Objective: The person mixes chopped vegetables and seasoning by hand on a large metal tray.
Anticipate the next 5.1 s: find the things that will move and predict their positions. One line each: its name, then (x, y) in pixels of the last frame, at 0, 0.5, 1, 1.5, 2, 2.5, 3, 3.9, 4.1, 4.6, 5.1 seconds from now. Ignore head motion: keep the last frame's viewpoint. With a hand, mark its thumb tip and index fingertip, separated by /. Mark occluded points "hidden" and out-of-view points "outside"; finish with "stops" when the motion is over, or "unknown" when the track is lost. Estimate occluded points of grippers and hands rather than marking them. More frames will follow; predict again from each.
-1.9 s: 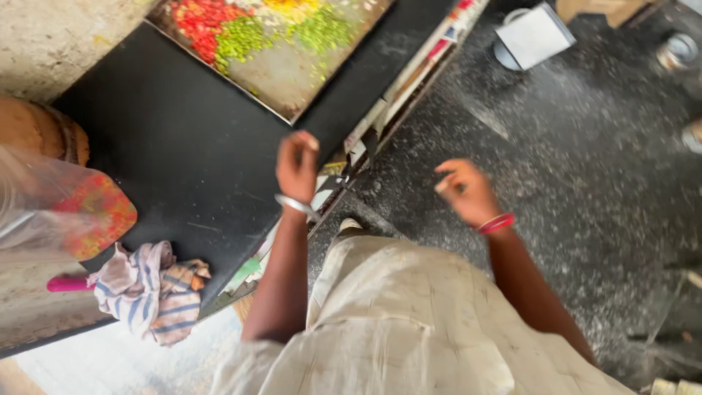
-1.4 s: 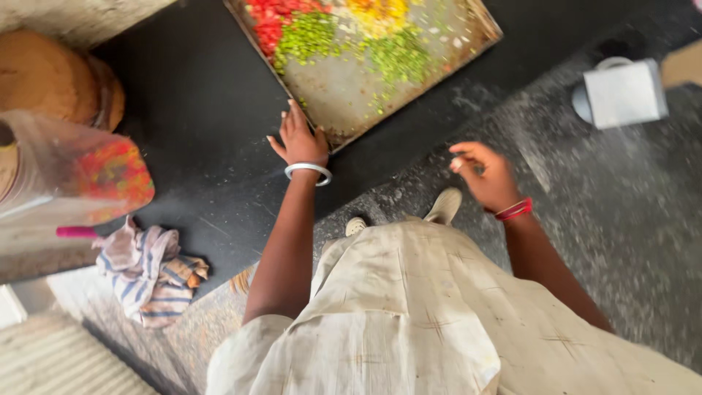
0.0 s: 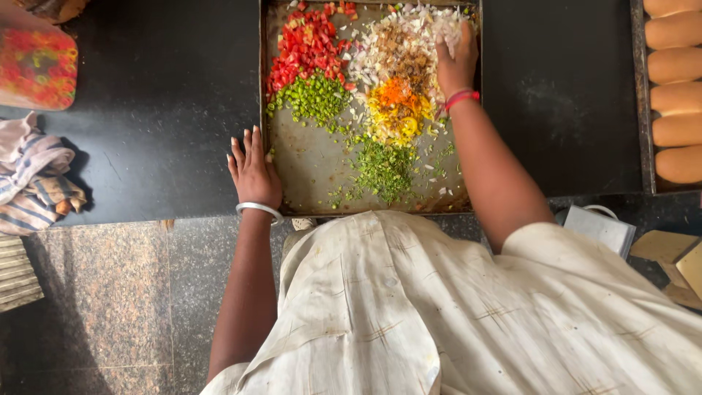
chopped vegetable and seasoning mix: (371, 90) (364, 90) (366, 91) (366, 91) (367, 88) (360, 91) (357, 89) (363, 107) (364, 117) (378, 99) (376, 119)
left hand: (267, 158)/(253, 128) (266, 157)/(254, 129) (266, 156)/(256, 134) (267, 156)/(258, 137) (268, 157)/(257, 139) (268, 159)/(257, 138) (269, 159)/(257, 136) (270, 156)/(258, 137) (264, 154)/(257, 138) (243, 156)/(250, 136) (236, 160)/(247, 140)
right hand: (437, 34)/(466, 10) (443, 32)/(458, 13) (443, 25)/(437, 21) outside (449, 5)/outside (360, 28)/outside (346, 5)/outside (300, 118)/(299, 114) (320, 111)/(318, 110) (276, 151)/(270, 132) (288, 197)/(275, 193)

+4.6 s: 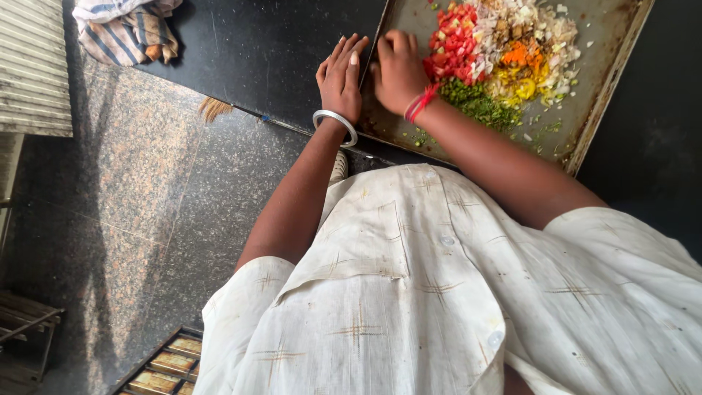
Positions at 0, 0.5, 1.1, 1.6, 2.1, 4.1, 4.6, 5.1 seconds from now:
chopped vegetable and seasoning mix: (496, 57) (490, 75) (491, 78) (489, 79) (488, 82) hidden (487, 52) (483, 56)
left hand: (353, 56)/(364, 40) (347, 57)/(362, 42) (342, 60)/(358, 51) (344, 59)/(360, 58) (345, 59)/(362, 63) (364, 66)/(365, 62) stops
right hand: (377, 68)/(381, 45) (375, 118)/(365, 109) (375, 134)/(371, 129) (379, 136)/(374, 131) (388, 142)/(385, 138) unknown

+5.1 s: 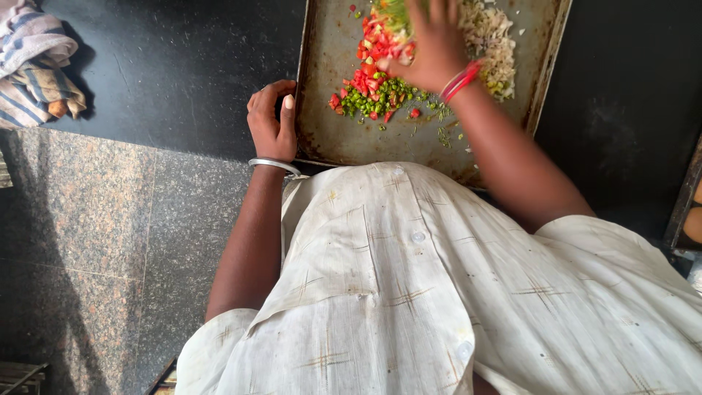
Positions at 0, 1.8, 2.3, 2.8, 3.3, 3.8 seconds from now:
chopped vegetable and seasoning mix: (415, 61) (403, 55) (404, 69) (402, 65) (406, 69) (402, 75)
right hand: (391, 58)/(411, 2) (428, 61)/(430, 33) (419, 92)/(437, 24) (447, 23)/(459, 2) (429, 148)/(436, 91) (406, 44)/(415, 30)

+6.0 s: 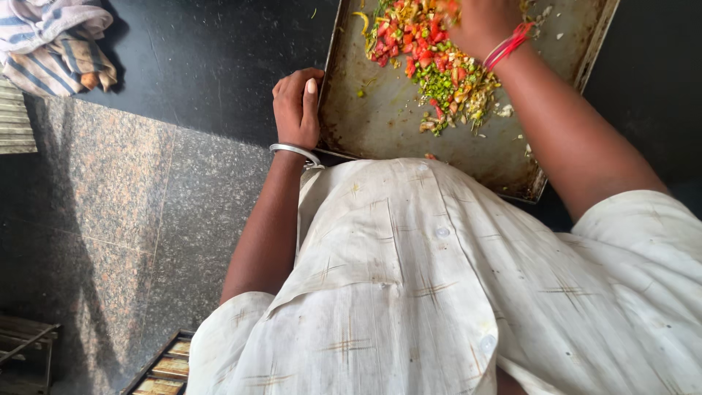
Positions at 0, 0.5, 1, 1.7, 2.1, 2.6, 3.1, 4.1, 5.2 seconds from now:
chopped vegetable and seasoning mix: (439, 57) (438, 57) (437, 57) (438, 59) (445, 39) (431, 51) (435, 52) (443, 48) (435, 47)
left hand: (310, 80)/(319, 75) (313, 85)/(320, 80) (316, 84)/(322, 81) (315, 82)/(321, 80) (319, 83)/(322, 81) (316, 83)/(320, 80) (318, 85)/(322, 82) (320, 80)/(321, 79) (330, 83)/(323, 79)

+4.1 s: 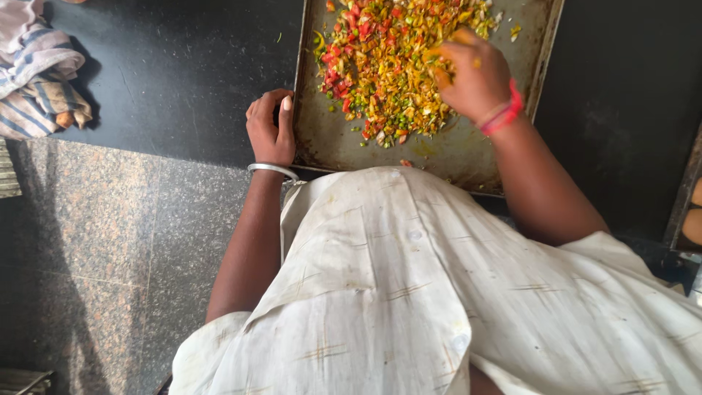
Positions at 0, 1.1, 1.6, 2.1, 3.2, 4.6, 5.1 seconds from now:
chopped vegetable and seasoning mix: (399, 64) (400, 62) (395, 61) (387, 74) (397, 89) (395, 96) (397, 83)
right hand: (437, 76)/(435, 61) (462, 42)/(506, 16) outside outside (309, 133)/(304, 121) (464, 110)/(480, 97) (443, 113)/(483, 86)

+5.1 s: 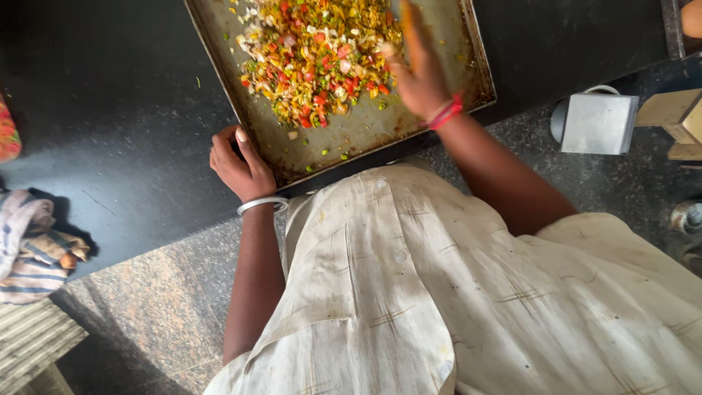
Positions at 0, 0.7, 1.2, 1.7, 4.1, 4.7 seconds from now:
chopped vegetable and seasoning mix: (320, 55) (324, 71) (324, 71) (324, 71) (312, 49) (307, 51)
right hand: (381, 56)/(404, 6) (457, 72)/(450, 67) (364, 141)/(356, 138) (306, 165)/(294, 174) (346, 22)/outside (326, 9)/outside

